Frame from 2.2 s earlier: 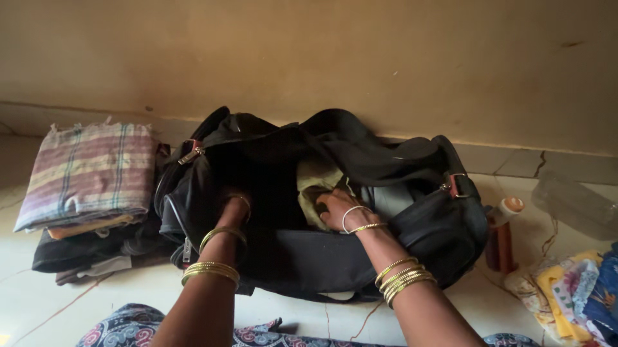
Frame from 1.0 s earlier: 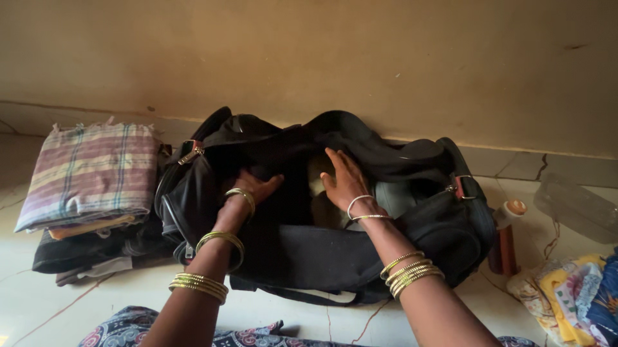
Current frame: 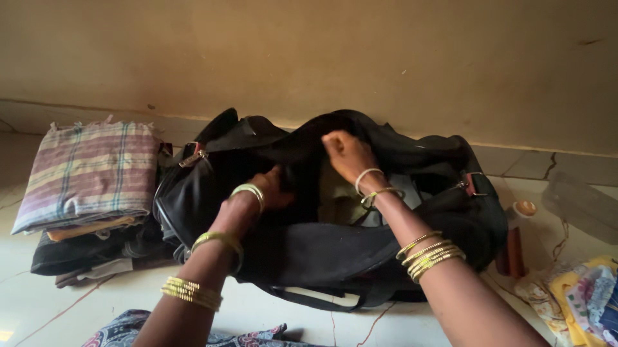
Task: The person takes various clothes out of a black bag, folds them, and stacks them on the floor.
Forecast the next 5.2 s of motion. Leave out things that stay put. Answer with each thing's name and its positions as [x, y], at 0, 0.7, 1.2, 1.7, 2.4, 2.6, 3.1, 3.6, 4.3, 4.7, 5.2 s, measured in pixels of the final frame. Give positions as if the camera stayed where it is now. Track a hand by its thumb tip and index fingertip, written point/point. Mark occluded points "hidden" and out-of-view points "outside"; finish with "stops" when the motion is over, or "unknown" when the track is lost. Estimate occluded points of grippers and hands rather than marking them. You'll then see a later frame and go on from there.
black folded garment: [297, 193] [280, 192] [265, 188] [272, 183] [311, 152] [317, 125] [318, 144] [405, 47] [294, 164] [303, 183] [332, 182]
black duffel bag: [328, 217] [320, 209] [325, 210] [327, 207] [324, 209] [323, 214] [324, 220] [322, 221] [321, 234] stops
left hand: [290, 198]/[279, 167] [272, 203]/[272, 188] [252, 137]/[251, 143] [241, 106]/[255, 113] [258, 124]/[259, 152] [268, 147]/[271, 146] [235, 92]/[236, 89] [269, 152]/[266, 131] [222, 111]/[264, 104] [269, 153]/[276, 143] [247, 161]/[244, 152]
right hand: [324, 141]/[329, 133] [262, 159]/[297, 157] [282, 166]/[294, 151] [294, 187]/[317, 144] [333, 134]/[343, 138] [361, 100]/[370, 103] [357, 127]/[354, 103] outside [381, 161]/[348, 143] [284, 136]/[319, 119] [410, 111]/[411, 121]

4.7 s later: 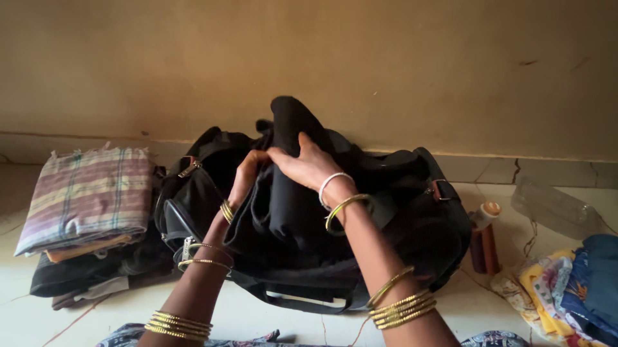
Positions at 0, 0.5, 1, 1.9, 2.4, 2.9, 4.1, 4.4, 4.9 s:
black folded garment: [295, 193] [321, 191] [327, 194] [276, 207] [281, 178] [301, 201] [305, 207] [314, 202] [225, 151]
left hand: [263, 167]/[269, 159] [243, 176]/[240, 168] [251, 167]/[262, 170] [246, 183]/[247, 168] [229, 168]/[229, 158] [244, 167]/[252, 166] [253, 166]/[270, 170] [272, 167]/[284, 172] [162, 122]/[183, 128]
right hand: [277, 150]/[307, 135] [383, 126]/[385, 135] [391, 124]/[390, 132] [280, 183]/[263, 169] [340, 152]/[317, 166] [348, 171]/[338, 184] [340, 185]/[332, 194] [354, 176]/[347, 185] [281, 116]/[275, 124]

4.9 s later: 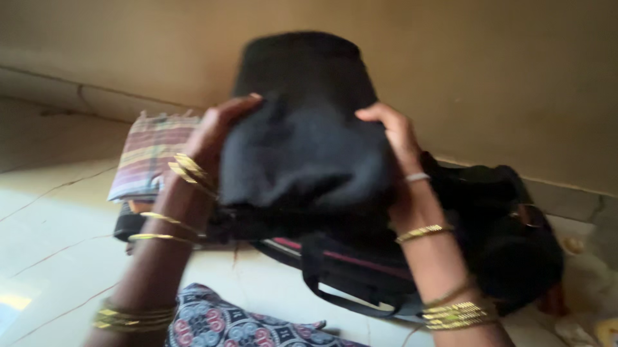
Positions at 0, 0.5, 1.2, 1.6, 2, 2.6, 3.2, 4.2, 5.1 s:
black folded garment: [304, 135] [66, 222] [100, 291] [93, 291] [78, 290] [92, 281] [20, 198] [180, 155] [184, 142]
left hand: [252, 98]/[268, 107] [18, 200]/[39, 197] [55, 292]/[71, 295] [53, 290]/[52, 294] [39, 292]/[20, 302] [47, 277]/[21, 306] [39, 193]/[49, 199] [139, 146]/[130, 133] [183, 150]/[166, 133]
right hand: [366, 107]/[358, 114] [119, 178]/[132, 163] [140, 282]/[130, 250] [141, 291]/[132, 254] [151, 281]/[129, 259] [143, 278]/[141, 248] [59, 192]/[85, 188] [201, 153]/[215, 138] [198, 175]/[201, 149]

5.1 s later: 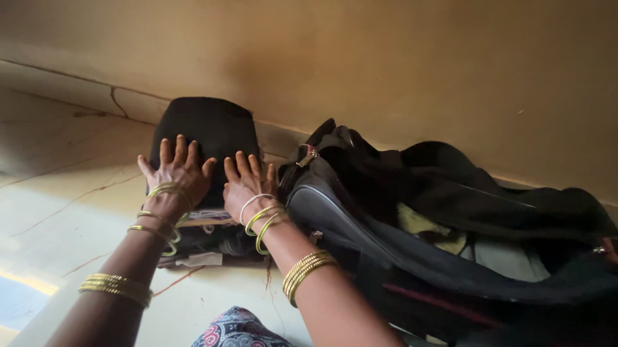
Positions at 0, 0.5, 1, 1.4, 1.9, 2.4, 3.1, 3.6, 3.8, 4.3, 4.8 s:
black folded garment: [208, 145] [178, 150] stops
light green garment: [428, 228] [428, 228] [428, 228] [428, 228] [428, 228] [428, 228] [428, 228] [428, 228] [428, 228] [428, 228] [411, 222]
black duffel bag: [444, 246] [444, 246] [444, 246] [444, 246] [444, 246] [444, 246] [444, 246] [444, 246] [444, 246] [419, 230] [412, 234]
left hand: [211, 160]/[192, 139] [229, 143]/[225, 143] [380, 153]/[381, 148] [382, 232]/[384, 224] [371, 230]/[364, 234] [375, 206]/[371, 196] [375, 168]/[390, 141] [371, 170]/[388, 142] [374, 171]/[386, 138] [382, 170]/[392, 132] [384, 173]/[390, 138]
right hand: [227, 187]/[230, 158] [247, 161]/[248, 161] [449, 208]/[438, 207] [443, 250]/[435, 220] [450, 245]/[455, 228] [479, 259]/[486, 244] [456, 245]/[476, 220] [464, 243]/[481, 224] [439, 230]/[444, 202] [417, 237]/[434, 194] [418, 209]/[410, 190]

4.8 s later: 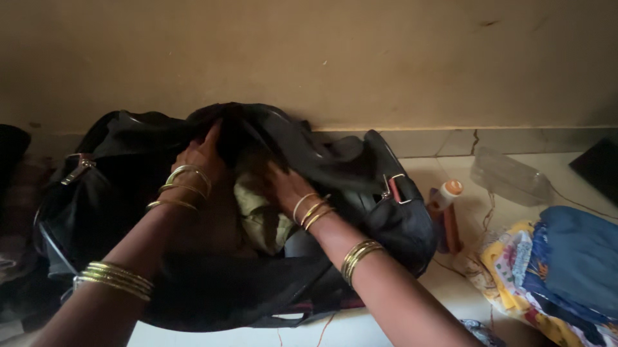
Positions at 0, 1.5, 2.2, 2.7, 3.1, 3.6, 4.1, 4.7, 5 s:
light green garment: [261, 202] [226, 157] [254, 210] [174, 183] [191, 254] [151, 228] [200, 225] [256, 272] [229, 218]
black duffel bag: [239, 220] [241, 234] [243, 271] stops
left hand: [221, 159]/[218, 119] [207, 141]/[231, 129] [209, 186]/[230, 171] [165, 102]/[200, 76] [206, 112]/[221, 45] [174, 160]/[194, 137] [183, 180]/[207, 169] [237, 246]/[238, 225] [238, 211]/[251, 201]
right hand: [281, 183]/[269, 166] [269, 109]/[289, 94] [305, 123]/[271, 140] [307, 111]/[342, 104] [219, 157]/[235, 78] [234, 74]/[233, 73] [296, 78]/[282, 84] [329, 156]/[321, 160] [308, 92]/[298, 64]

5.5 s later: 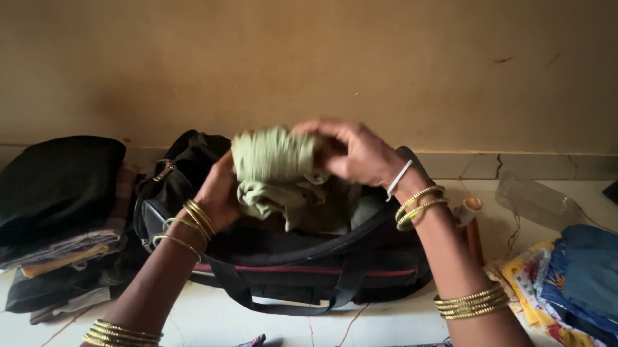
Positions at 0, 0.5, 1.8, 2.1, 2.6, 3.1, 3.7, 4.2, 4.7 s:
light green garment: [285, 175] [280, 159] [323, 155] [327, 157] [440, 138] [505, 181] [501, 199] [504, 204] [485, 109]
blue-grey underwear with lettered waistband: [591, 262] [591, 262] [591, 262] [591, 262] [591, 262] [591, 262] outside outside [568, 155]
left hand: [243, 146]/[272, 154] [239, 135]/[269, 132] [303, 147]/[313, 149] [312, 144]/[323, 146] [413, 129]/[429, 138] [485, 168]/[494, 176] [479, 184]/[489, 188] [481, 190]/[488, 194] [441, 99]/[461, 98]
right hand: [327, 164]/[293, 138] [300, 140]/[305, 120] [350, 141]/[342, 146] [353, 142]/[348, 148] [515, 142]/[481, 158] [526, 236]/[553, 225] [553, 254]/[575, 248] [555, 253]/[582, 245] [568, 177]/[572, 165]

